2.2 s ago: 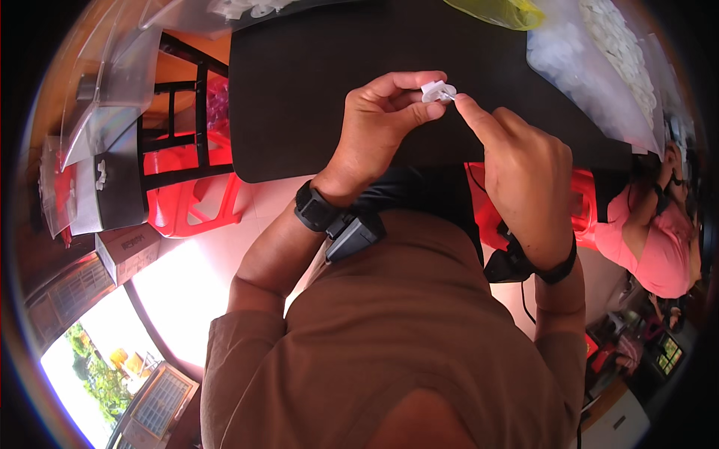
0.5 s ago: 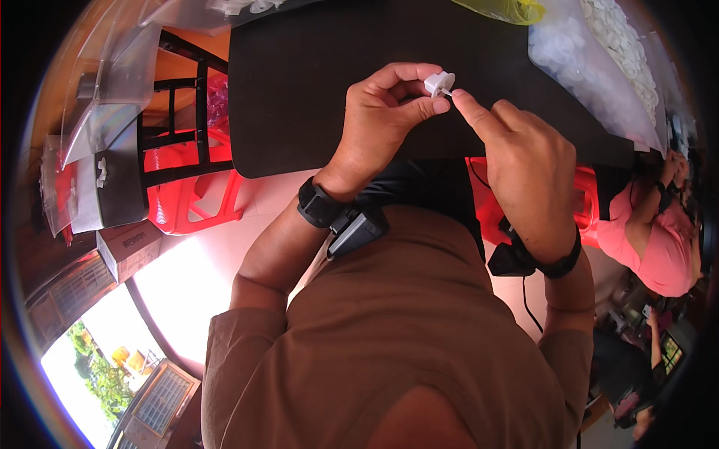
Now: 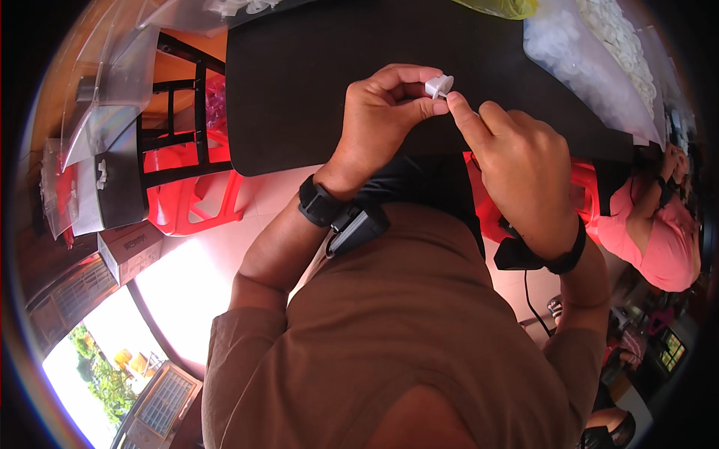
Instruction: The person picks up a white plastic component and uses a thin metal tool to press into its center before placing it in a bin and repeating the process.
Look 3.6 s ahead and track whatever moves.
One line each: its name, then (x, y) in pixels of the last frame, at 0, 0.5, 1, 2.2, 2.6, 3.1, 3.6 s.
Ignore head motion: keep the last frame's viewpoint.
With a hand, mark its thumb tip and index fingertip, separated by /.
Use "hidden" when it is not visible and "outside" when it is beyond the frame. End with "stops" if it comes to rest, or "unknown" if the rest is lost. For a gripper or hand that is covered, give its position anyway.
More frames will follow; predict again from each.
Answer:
thin metal tool: (445, 97) (456, 88) (443, 95) (613, 30) (613, 43) (640, 49) (544, 55)
left hand: (440, 103)/(439, 74) (439, 99)/(435, 66) (439, 103)/(438, 72) (612, 448)/(624, 424) (648, 378)/(668, 351) (575, 368)/(630, 364) (497, 95)/(495, 52)
right hand: (481, 133)/(465, 102) (501, 126)/(474, 92) (483, 128)/(458, 97) (617, 44)/(617, 31) (613, 51)/(611, 36) (625, 50)/(624, 42) (507, 67)/(503, 58)

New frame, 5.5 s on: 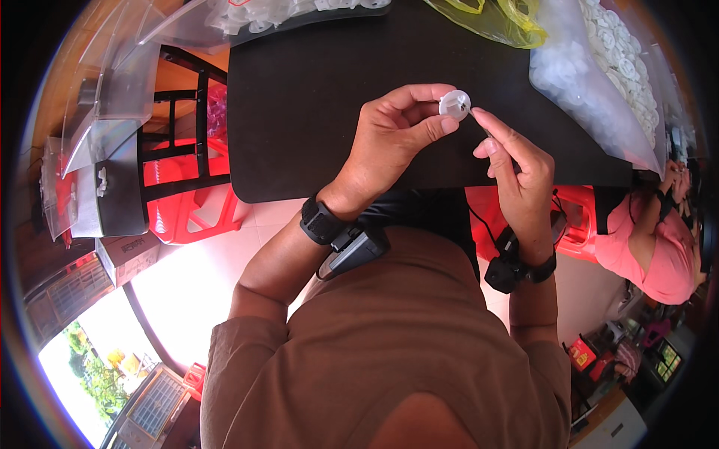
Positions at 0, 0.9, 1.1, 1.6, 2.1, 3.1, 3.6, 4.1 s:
white round plastic component: (454, 106) (459, 123) (457, 121) (447, 99) (447, 99) (451, 106) (455, 112) (448, 111)
thin metal tool: (485, 130) (471, 126) (469, 120) (464, 108) (467, 113) (480, 137) (494, 110) (478, 117)
left hand: (451, 123)/(454, 91) (457, 137)/(463, 114) (455, 136)/(460, 112) (446, 118)/(447, 84) (447, 119)/(447, 86) (451, 123)/(452, 93) (454, 140)/(458, 100) (442, 127)/(443, 91)
right hand: (494, 138)/(479, 110) (507, 152)/(483, 126) (505, 145)/(480, 120) (491, 138)/(473, 106) (490, 139)/(469, 107) (498, 150)/(484, 123) (467, 114)/(467, 110) (490, 134)/(479, 111)

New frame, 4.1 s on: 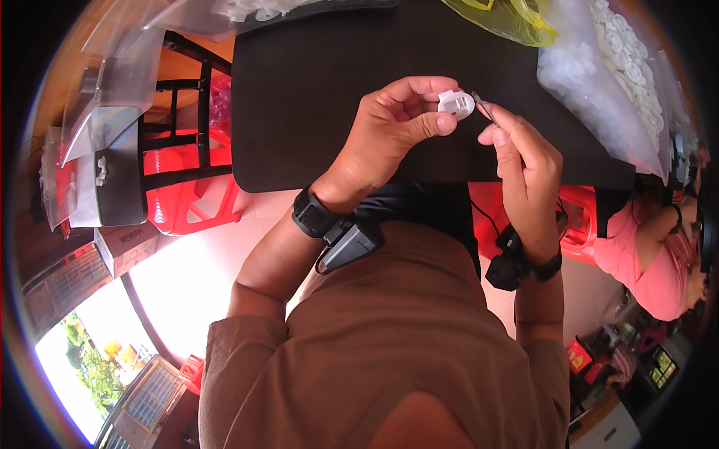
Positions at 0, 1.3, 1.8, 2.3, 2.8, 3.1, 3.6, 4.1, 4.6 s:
thin metal tool: (486, 112) (467, 115) (467, 124) (477, 120) (488, 117) (469, 106) (466, 108) stops
left hand: (449, 120)/(451, 85) (454, 127)/(456, 90) (457, 135)/(460, 102) (455, 135)/(460, 106) (447, 115)/(451, 82) (446, 113)/(449, 80) (449, 116)/(451, 81) (451, 119)/(453, 84) (451, 120)/(451, 88)
right hand: (498, 129)/(487, 106) (507, 152)/(480, 117) (503, 161)/(482, 124) (508, 158)/(481, 126) (509, 138)/(494, 111) (502, 144)/(482, 107) (498, 144)/(476, 107) (499, 147)/(478, 108) (497, 152)/(476, 110)

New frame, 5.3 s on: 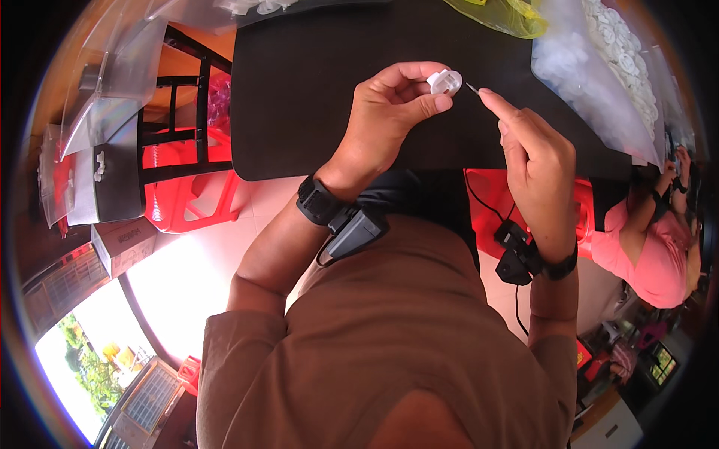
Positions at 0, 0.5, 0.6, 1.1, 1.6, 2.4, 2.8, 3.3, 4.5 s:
white round plastic component: (445, 82) (447, 88) (447, 89) (452, 95) (438, 69) hidden hidden hidden hidden
thin metal tool: (475, 91) (457, 96) (454, 100) (456, 106) (493, 103) (470, 60) (470, 54) (477, 58) (494, 82)
left hand: (444, 100)/(442, 70) (451, 108)/(447, 75) (452, 109)/(447, 75) (456, 111)/(453, 84) (438, 93)/(433, 54) unknown
right hand: (506, 130)/(485, 93) (495, 134)/(471, 99) (497, 134)/(469, 101) (491, 141)/(469, 111) (512, 130)/(501, 99) (494, 71)/(486, 56) (491, 65)/(483, 54) (490, 72)/(483, 47) (240, 187)/(214, 193)

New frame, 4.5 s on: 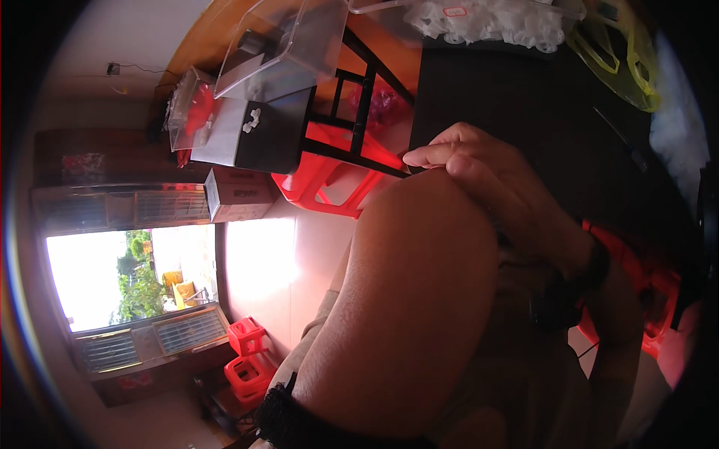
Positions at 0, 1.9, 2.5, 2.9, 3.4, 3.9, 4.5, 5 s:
white round plastic component: hidden (580, 64) (607, 106) (618, 103) (626, 110) (631, 114) (629, 116) (630, 120)
thin metal tool: (621, 139) (609, 130) (638, 132) (642, 140) (647, 131) (643, 135) (640, 137) (638, 138)
left hand: (125, 399)/(126, 404) (580, 82)/(570, 37) (603, 123)/(604, 85) (617, 121)/(615, 88) (623, 126)/(624, 92) (629, 131)/(629, 99) (629, 137)/(630, 104) (629, 140)/(630, 107)
right hand: (458, 163)/(424, 163) (624, 140)/(627, 137) (643, 144)/(635, 140) (647, 157)/(645, 128) (659, 167)/(659, 131) (662, 172)/(657, 134) (659, 173)/(652, 135) (659, 179)/(651, 136)

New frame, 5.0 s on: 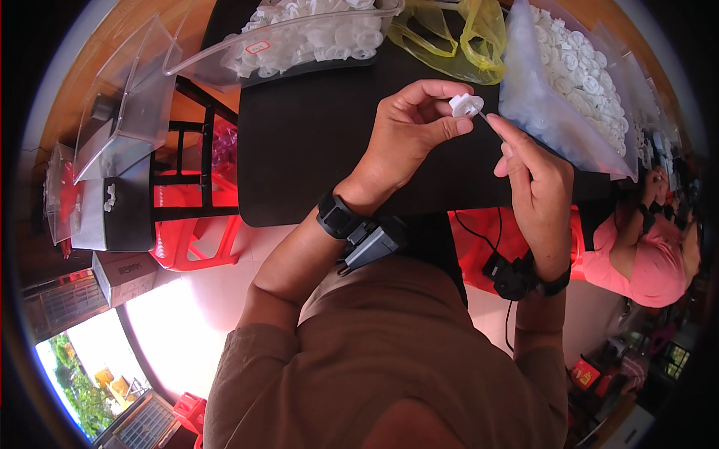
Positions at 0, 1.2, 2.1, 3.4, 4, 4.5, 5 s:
white round plastic component: (466, 106) hidden (440, 104) hidden hidden hidden hidden
white round plastic component: hidden hidden hidden (519, 103) (466, 121) (458, 122) (448, 126)
thin metal tool: (484, 117) (480, 116) (483, 116) (540, 81) (494, 111) (480, 112) (474, 112)
right hand: (514, 153)/(495, 115) (511, 143)/(493, 114) (524, 142)/(512, 115) (542, 105)/(542, 105) (479, 125)/(480, 122) (469, 122)/(470, 127) (464, 122)/(462, 127)

